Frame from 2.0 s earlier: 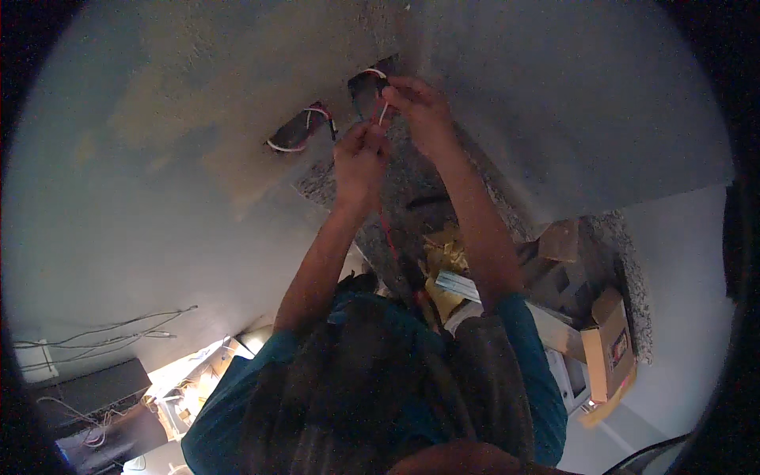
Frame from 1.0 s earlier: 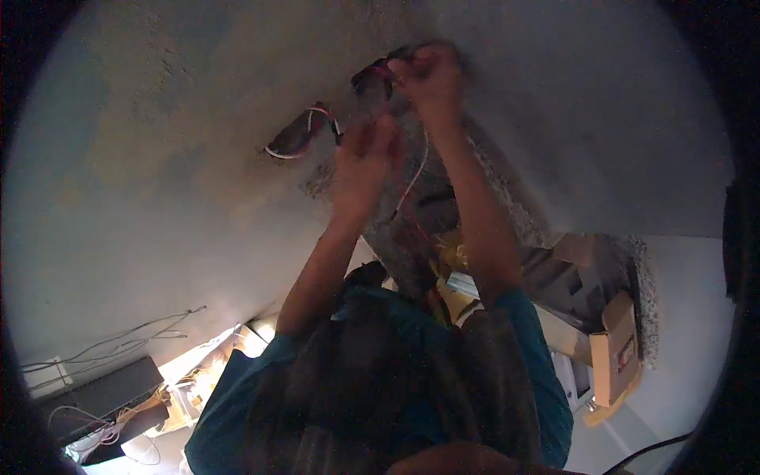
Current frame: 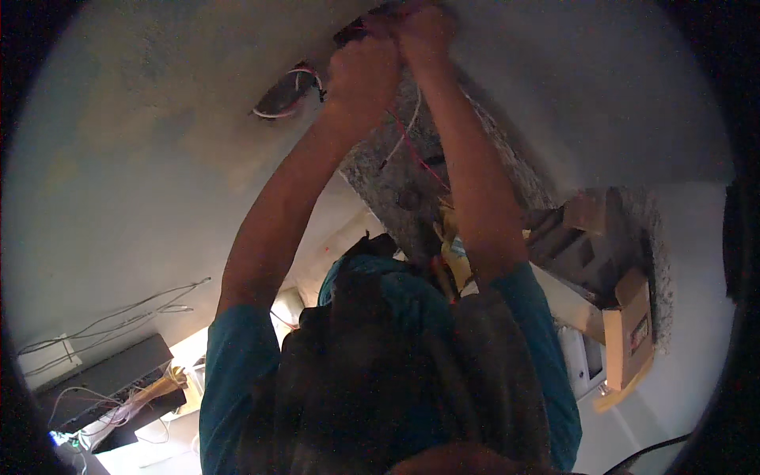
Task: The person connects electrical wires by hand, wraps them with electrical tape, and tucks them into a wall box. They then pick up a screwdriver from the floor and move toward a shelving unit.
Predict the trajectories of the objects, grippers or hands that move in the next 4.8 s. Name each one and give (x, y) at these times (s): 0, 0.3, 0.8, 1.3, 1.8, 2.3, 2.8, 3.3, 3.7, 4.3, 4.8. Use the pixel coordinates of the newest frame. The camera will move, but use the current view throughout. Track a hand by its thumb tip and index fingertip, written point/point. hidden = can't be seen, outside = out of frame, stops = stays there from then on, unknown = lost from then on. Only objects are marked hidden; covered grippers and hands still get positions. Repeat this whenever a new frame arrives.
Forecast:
bundle of red, white and green wires: (406, 113) (405, 118) (394, 127) (398, 128) (391, 107) (394, 108) (404, 89) (401, 58) (397, 50) (407, 65) (381, 49)
left hand: (381, 61)/(374, 21) (370, 76)/(368, 31) (368, 72)/(363, 39) (379, 71)/(360, 30) (380, 63)/(356, 24) (389, 63)/(362, 31) (377, 59)/(367, 47) (383, 50)/(388, 48) (387, 41)/(388, 42) (383, 29)/(381, 30) (387, 70)/(377, 55)
right hand: (383, 10)/(398, 5) (394, 14)/(391, 11) (378, 18)/(381, 24) outside/(390, 3) (372, 25)/(392, 34) (370, 24)/(384, 40) (393, 30)/(390, 40) (405, 54)/(406, 39) (407, 60)/(403, 48) (403, 59)/(399, 47) (388, 59)/(383, 43)

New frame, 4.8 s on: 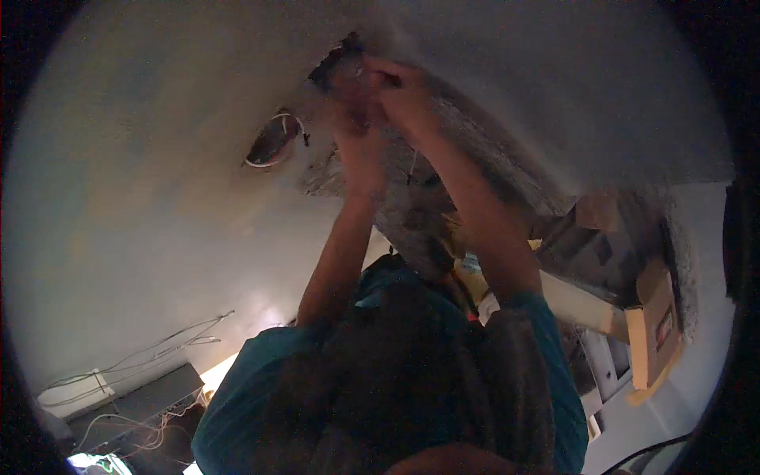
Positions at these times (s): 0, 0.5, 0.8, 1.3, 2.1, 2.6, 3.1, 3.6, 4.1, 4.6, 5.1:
bundle of red, white and green wires: (362, 77) (342, 94) (342, 96) (339, 87) (348, 83) (378, 102) (367, 86) (371, 89) (377, 108) (355, 109) (336, 68)
left hand: (371, 100)/(360, 84) (359, 120)/(361, 105) (376, 116)/(377, 107) (368, 98)/(372, 88) (355, 85)/(373, 83) (355, 86)/(371, 90) (358, 100)/(339, 64) (367, 96)/(342, 55) (362, 111)/(332, 64) (350, 106)/(334, 62) (367, 104)/(351, 73)
right hand: (372, 86)/(364, 70) (341, 93)/(340, 75) (342, 90)/(342, 70) (332, 85)/(334, 70) (345, 63)/(362, 52) (361, 63)/(372, 43) (374, 71)/(371, 60) (354, 59)/(363, 56) (361, 62)/(363, 55) (361, 71)/(355, 59) (345, 54)/(359, 58)

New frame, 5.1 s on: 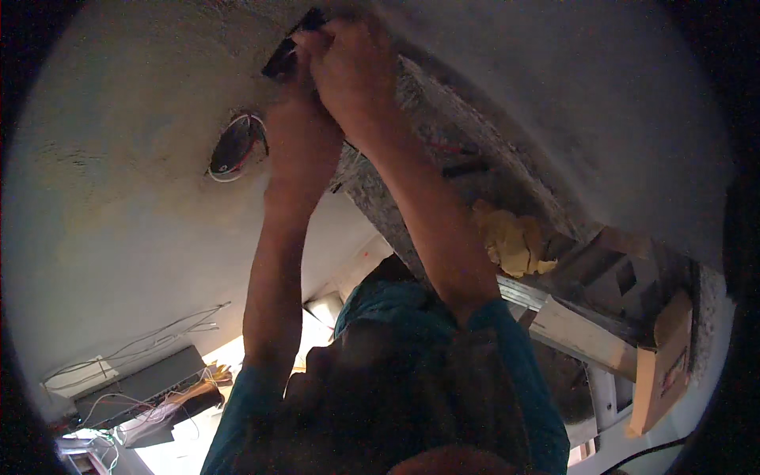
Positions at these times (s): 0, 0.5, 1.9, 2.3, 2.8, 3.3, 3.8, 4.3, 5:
bundle of red, white and green wires: (297, 57) (297, 55) (342, 77) (351, 101) (339, 114) (353, 102) (357, 88) (339, 32) (338, 33)
left hand: (337, 97)/(317, 61) (336, 91)/(294, 41) (343, 158)/(334, 133) (341, 147)/(337, 137) (341, 155)/(356, 147) (352, 168)/(340, 139) (320, 113)/(328, 72) (324, 86)/(321, 53) (327, 72)/(323, 49)
right hand: (305, 39)/(327, 41) (301, 34)/(329, 32) (345, 50)/(368, 42) (401, 149)/(398, 125) (368, 154)/(373, 138) (372, 130)/(374, 79) (365, 100)/(366, 80) (361, 32)/(357, 18) (384, 50)/(358, 24)

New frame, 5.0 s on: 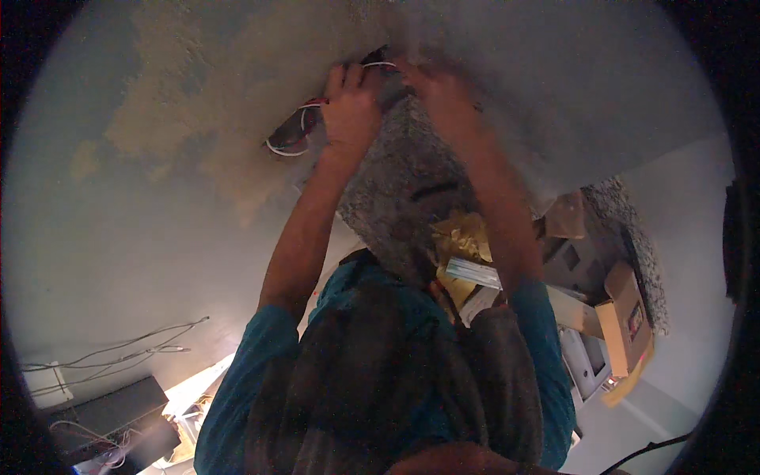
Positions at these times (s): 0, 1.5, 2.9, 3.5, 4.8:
bundle of red, white and green wires: (386, 67) (391, 73) (369, 76) (358, 75) (359, 72)
left hand: (371, 92)/(375, 75) (378, 108)/(378, 70) (386, 127)/(385, 109) (382, 108)/(387, 100) (371, 83)/(377, 81)
right hand: (412, 86)/(401, 64) (391, 75)/(408, 75) (374, 78)/(373, 81) (366, 77)/(368, 75) (355, 71)/(355, 71)

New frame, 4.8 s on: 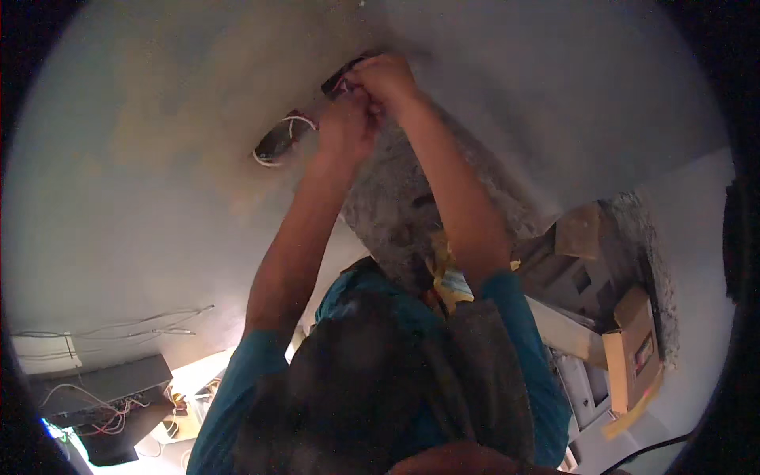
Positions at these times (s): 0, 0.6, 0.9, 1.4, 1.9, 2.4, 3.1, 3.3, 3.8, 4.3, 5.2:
bundle of red, white and green wires: (290, 131) (290, 131) (290, 131) (290, 131) (292, 130) (299, 130) (303, 135) stops
left hand: (362, 94)/(368, 91) (366, 80)/(373, 90) (345, 89)/(369, 86) (299, 192)/(284, 175) (284, 164)/(279, 153) (290, 148)/(288, 136) (289, 163)/(285, 148) (286, 159)/(285, 147) (287, 154)/(282, 141) (288, 159)/(283, 141) (267, 142)/(245, 122)
right hand: (351, 81)/(352, 80) (356, 71)/(354, 86) (407, 125)/(397, 125) (375, 142)/(376, 119) (315, 134)/(314, 115) (305, 143)/(307, 126) (310, 142)/(314, 129) (305, 152)/(308, 134) (291, 155)/(295, 142) (303, 150)/(306, 128) (303, 152)/(313, 128)

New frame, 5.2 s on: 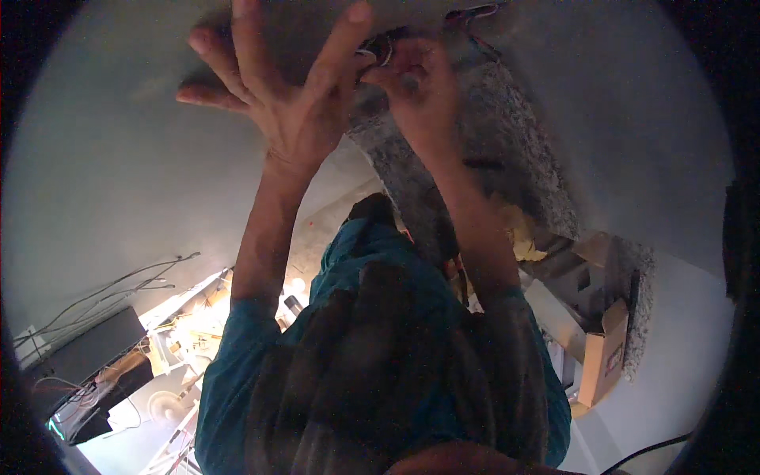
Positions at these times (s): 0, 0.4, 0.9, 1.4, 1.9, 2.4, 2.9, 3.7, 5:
bundle of red, white and green wires: (376, 53) (381, 48) (367, 45) (354, 50) (368, 39) stops
pliers with red and black handles: (456, 279) (456, 279) (456, 279) (456, 279) (456, 279) (456, 279) (456, 279) (456, 279) (454, 302)
left hand: (344, 49)/(338, 9) (330, 46)/(337, 9) (352, 54)/(341, 0) (317, 108)/(267, 65) (328, 235)/(323, 211) (269, 303)/(266, 295) (253, 300)/(251, 292) (281, 264)/(283, 253) (318, 255)/(316, 238)
right hand: (371, 76)/(400, 51) (377, 68)/(405, 47) (370, 59)/(395, 32) (362, 47)/(375, 38) (449, 101)/(458, 94) (487, 160)/(483, 142) (482, 159)/(484, 147) (416, 216)/(416, 195) (446, 309)/(457, 296)

